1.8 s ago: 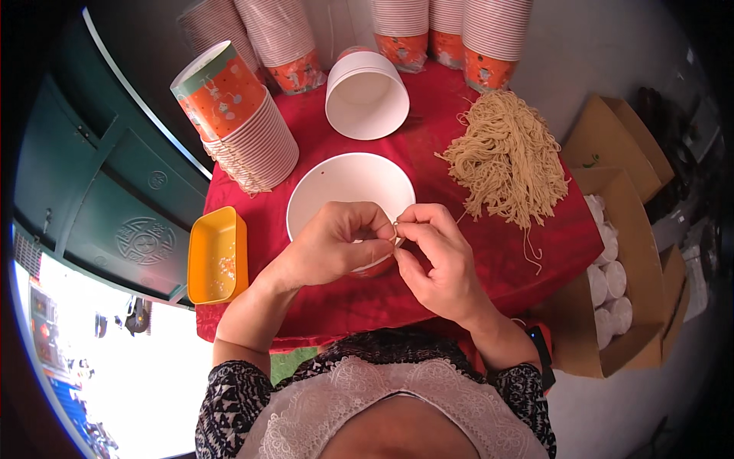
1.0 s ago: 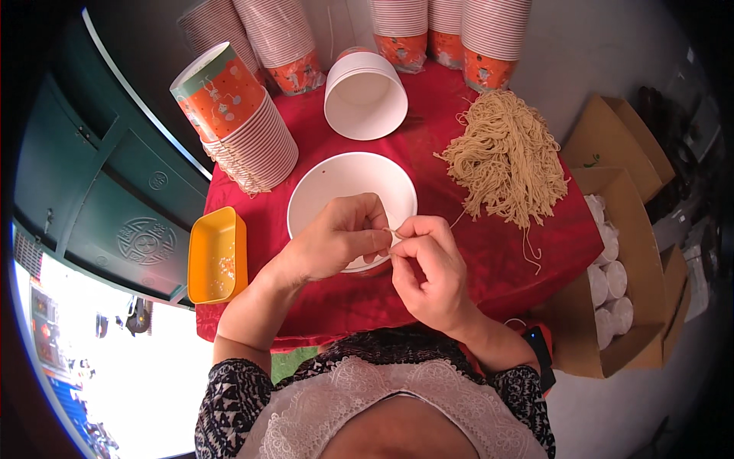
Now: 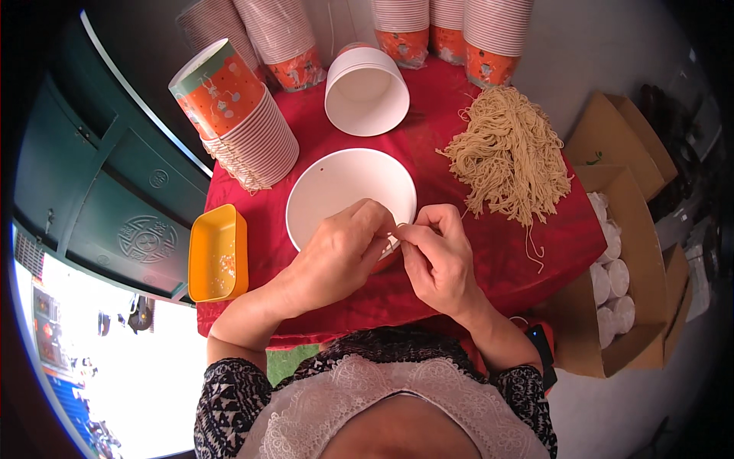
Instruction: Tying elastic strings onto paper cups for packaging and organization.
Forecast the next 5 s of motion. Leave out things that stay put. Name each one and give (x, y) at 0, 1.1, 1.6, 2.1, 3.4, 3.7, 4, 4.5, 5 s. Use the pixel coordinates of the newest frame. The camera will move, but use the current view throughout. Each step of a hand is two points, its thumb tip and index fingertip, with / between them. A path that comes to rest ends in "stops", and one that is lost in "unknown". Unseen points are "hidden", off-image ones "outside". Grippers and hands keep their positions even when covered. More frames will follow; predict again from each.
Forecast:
beige elastic string: (399, 227) (405, 226) (407, 235) (405, 238) (394, 244) (392, 243) (394, 243) (407, 251) (414, 251)
left hand: (384, 240)/(381, 234) (383, 242)/(381, 238) (377, 234)/(375, 235) (374, 228)/(370, 228) (373, 248)/(379, 241) (377, 243)/(376, 237) (375, 258)/(378, 249) (375, 254)/(372, 253) (363, 257)/(368, 260)
right hand: (405, 241)/(402, 230) (399, 242)/(406, 236) (402, 257)/(408, 254) (405, 261)/(409, 259) (393, 251)/(395, 247) (393, 250)/(392, 248) (393, 247)/(391, 249) (415, 252)/(417, 243) (430, 245)/(429, 256)

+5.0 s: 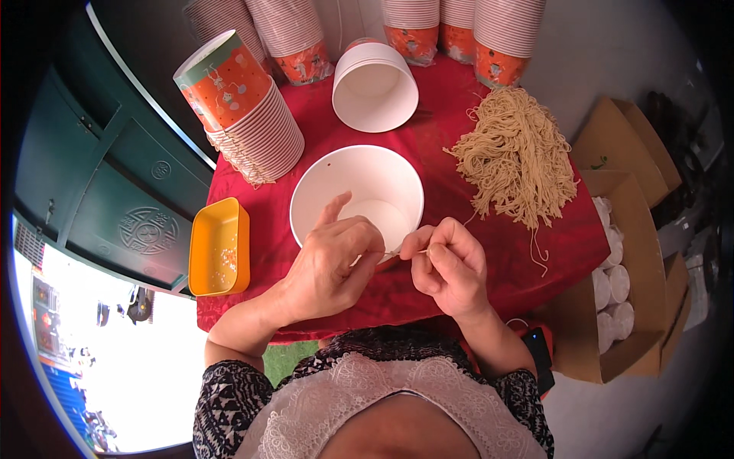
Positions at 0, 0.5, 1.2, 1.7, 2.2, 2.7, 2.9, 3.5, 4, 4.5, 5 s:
orange paper cup with white interior: (357, 203) (356, 205) (359, 203) (375, 245) (334, 196) (350, 200) stops
beige elastic string: (420, 251) (405, 256) (427, 225) (451, 223) (426, 187) (429, 194) (421, 199) (413, 201) (407, 211) stops
left hand: (368, 256)/(373, 258) (365, 254)/(368, 254) (262, 201)/(298, 170) (297, 259)/(301, 253) (350, 252)/(351, 241) (393, 275)/(392, 250) (414, 286)/(409, 271) (401, 298)/(395, 294) (389, 283)/(388, 278) (338, 225)/(336, 226) (343, 220)/(343, 220)
right hand: (436, 245)/(435, 256) (434, 234)/(431, 249) (419, 201)/(423, 225) (425, 193)/(431, 210) (490, 199)/(467, 199) (497, 205)/(474, 213) (493, 212)/(466, 221) (407, 296)/(403, 278) (415, 275)/(419, 274) (417, 263)/(426, 266) (410, 256)/(420, 261)

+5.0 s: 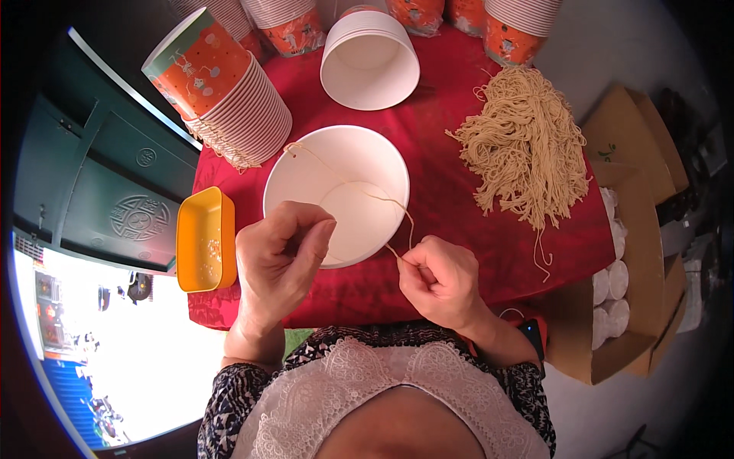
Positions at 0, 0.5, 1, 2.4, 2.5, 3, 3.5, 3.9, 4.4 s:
beige elastic string: (400, 205) (401, 201) (403, 201) (400, 243) (396, 238) (396, 227) (402, 202) stops
left hand: (326, 225)/(326, 225) (352, 235)/(372, 211) (376, 242)/(384, 229) (389, 284)/(399, 267) (381, 284)/(391, 272) (371, 252)/(374, 248) (354, 235)/(360, 224) (361, 238)/(368, 226) (368, 251)/(384, 234)
right hand: (403, 260)/(413, 268) (397, 253)/(406, 260) (397, 258)/(404, 260) (425, 265)/(421, 269) (412, 265)/(416, 259) (423, 232)/(428, 235) (400, 259)/(408, 261) (395, 259)/(402, 264) (390, 253)/(396, 257)

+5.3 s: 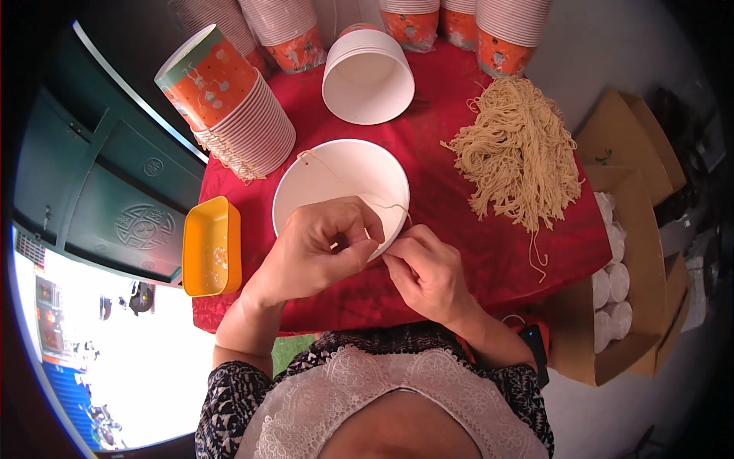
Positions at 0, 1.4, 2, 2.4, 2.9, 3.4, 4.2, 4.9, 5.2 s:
beige elastic string: (395, 207) (389, 220) (388, 212) (383, 217) (385, 231) (388, 227) (398, 199) (303, 258) (303, 263)
left hand: (368, 248)/(352, 256) (381, 240)/(381, 241) (384, 236)/(377, 234) (382, 234)/(378, 232) (381, 249)/(379, 237) (373, 243)/(377, 230) (377, 248)/(379, 230) (379, 242)/(385, 233) (376, 240)/(384, 234)
right hand: (387, 255)/(390, 250) (407, 235)/(408, 224) (398, 239)/(401, 234) (388, 251)/(390, 251) (395, 250)/(395, 246) (405, 240)/(400, 228) (417, 194)/(418, 187) (412, 214)/(405, 195) (391, 224)/(383, 213)

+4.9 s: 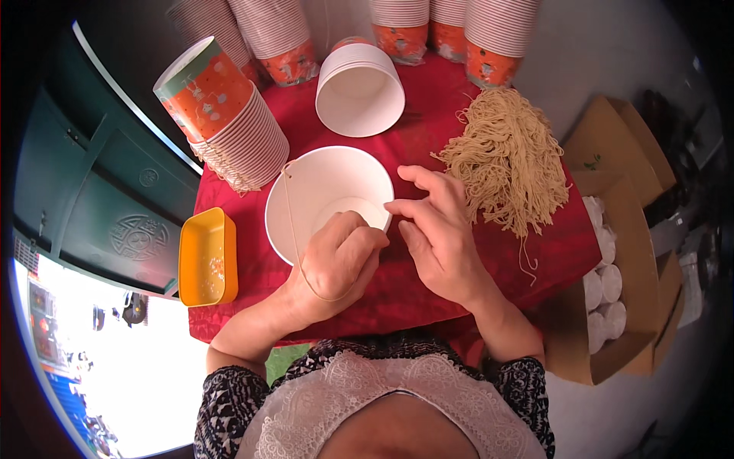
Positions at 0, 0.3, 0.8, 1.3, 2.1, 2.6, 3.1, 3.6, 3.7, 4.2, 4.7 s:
beige elastic string: (300, 266) (300, 271) (300, 258) (301, 258) (298, 247) (304, 235) (307, 220) (363, 214) (365, 218) (370, 252) (365, 239)
left hand: (374, 251)/(380, 242) (371, 248)/(379, 242) (371, 236)/(374, 230) (364, 236)/(362, 232) (367, 244)/(365, 241) (360, 240)/(356, 244) (363, 229)/(357, 245) (370, 227)/(367, 242) (371, 232)/(370, 245) (364, 241)/(366, 244) (359, 247)/(373, 214)
right hand: (405, 223)/(398, 205) (385, 233)/(377, 223) (388, 233)/(385, 232) (390, 227)/(382, 223) (388, 236)/(392, 233) (390, 260)/(395, 260) (389, 262)/(390, 255) (392, 264)/(394, 263) (393, 267)/(396, 266) (394, 261)/(399, 262) (382, 258)/(386, 254)

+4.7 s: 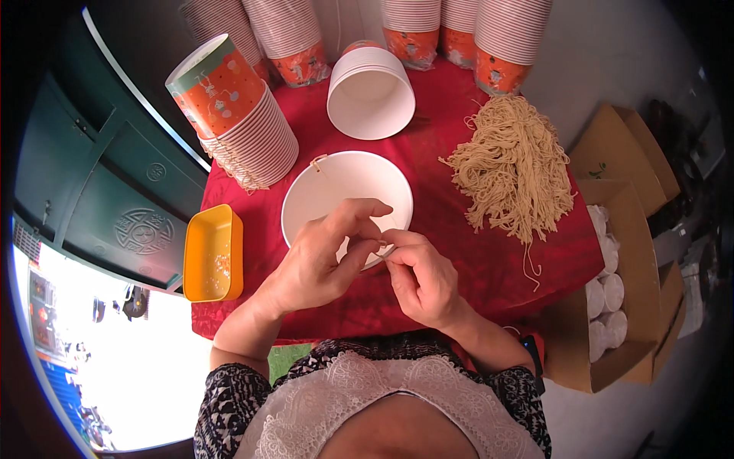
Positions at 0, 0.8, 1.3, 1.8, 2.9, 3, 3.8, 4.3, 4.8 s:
beige elastic string: (374, 240) (368, 219) (365, 217) (362, 216) (360, 212) (361, 212) (403, 221) (407, 214) (411, 197)
left hand: (367, 247)/(383, 215) (360, 264)/(364, 256) (368, 277)/(373, 266) (369, 268)/(371, 257) (372, 269)/(370, 258) (373, 270)/(370, 262) (363, 273)/(364, 275) (353, 277)/(354, 263) (276, 258)/(269, 248)
right hand: (389, 260)/(394, 255) (388, 259)/(396, 257) (388, 258)/(394, 256) (381, 268)/(383, 259) (387, 262)/(388, 258) (389, 260)/(391, 255) (422, 231)/(428, 232) (419, 235)/(424, 225) (394, 256)/(397, 244)

